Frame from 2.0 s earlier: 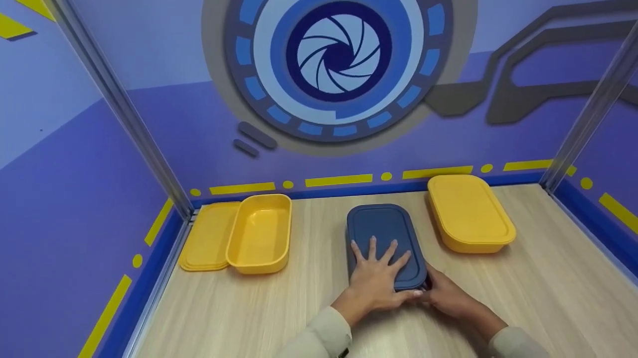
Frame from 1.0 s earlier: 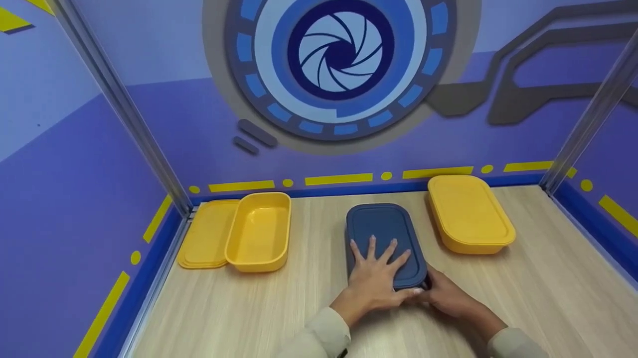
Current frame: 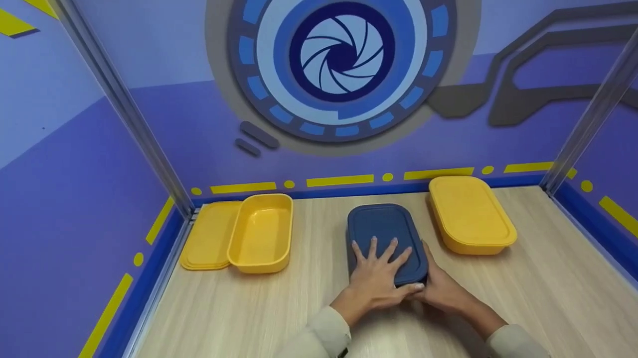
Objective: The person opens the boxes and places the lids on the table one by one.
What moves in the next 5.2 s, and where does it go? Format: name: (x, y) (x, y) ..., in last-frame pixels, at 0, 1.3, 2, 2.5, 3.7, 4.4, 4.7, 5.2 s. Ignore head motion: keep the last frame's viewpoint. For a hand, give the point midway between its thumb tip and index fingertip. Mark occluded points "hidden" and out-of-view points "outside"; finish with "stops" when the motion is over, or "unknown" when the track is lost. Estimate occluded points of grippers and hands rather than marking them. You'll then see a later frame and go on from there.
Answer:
dark blue plastic lid: (386, 242) (369, 218) (344, 221) (337, 223) (334, 241) (324, 232) (321, 232) (320, 230)
dark blue plastic box: (386, 253) (393, 248) (393, 246) (396, 243) (401, 241) (398, 240) (391, 235) (380, 230)
left hand: (421, 268) (379, 239) (336, 233) (324, 235) (332, 270) (329, 259) stops
right hand: (411, 266) (411, 262) (415, 260) (418, 258) (423, 256) (422, 256) (415, 251) (402, 244)

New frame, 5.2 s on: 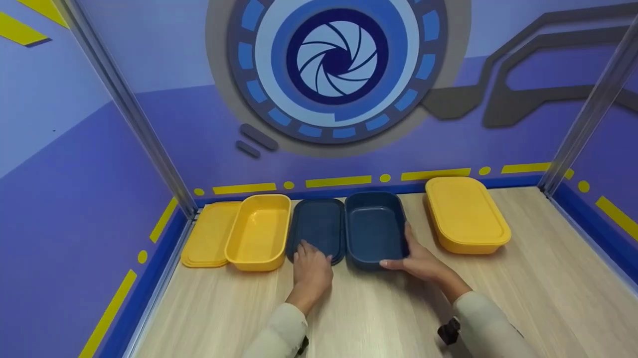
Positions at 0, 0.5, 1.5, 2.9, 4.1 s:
yellow plastic lid: (467, 211) (467, 211) (467, 210) (451, 245) (452, 245)
yellow plastic box: (466, 225) (466, 225) (465, 223) (449, 255) (448, 255)
left hand: (323, 254) (334, 261) (357, 279) (430, 269) (428, 270)
right hand: (398, 243) (389, 238) (446, 231) (434, 271) (433, 271)

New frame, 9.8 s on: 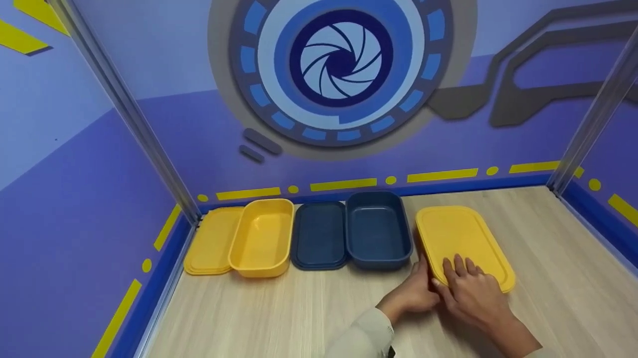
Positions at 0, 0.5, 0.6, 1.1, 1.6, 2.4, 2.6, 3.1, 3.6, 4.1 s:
yellow plastic lid: (464, 249) (463, 249) (464, 249) (464, 249) (464, 248) (466, 237) (468, 230) (477, 217) (506, 226) (522, 233)
right hand: (443, 274) (443, 274) (443, 274) (443, 274) (445, 271) (458, 257) (469, 250) (491, 240) (533, 233) (557, 242)

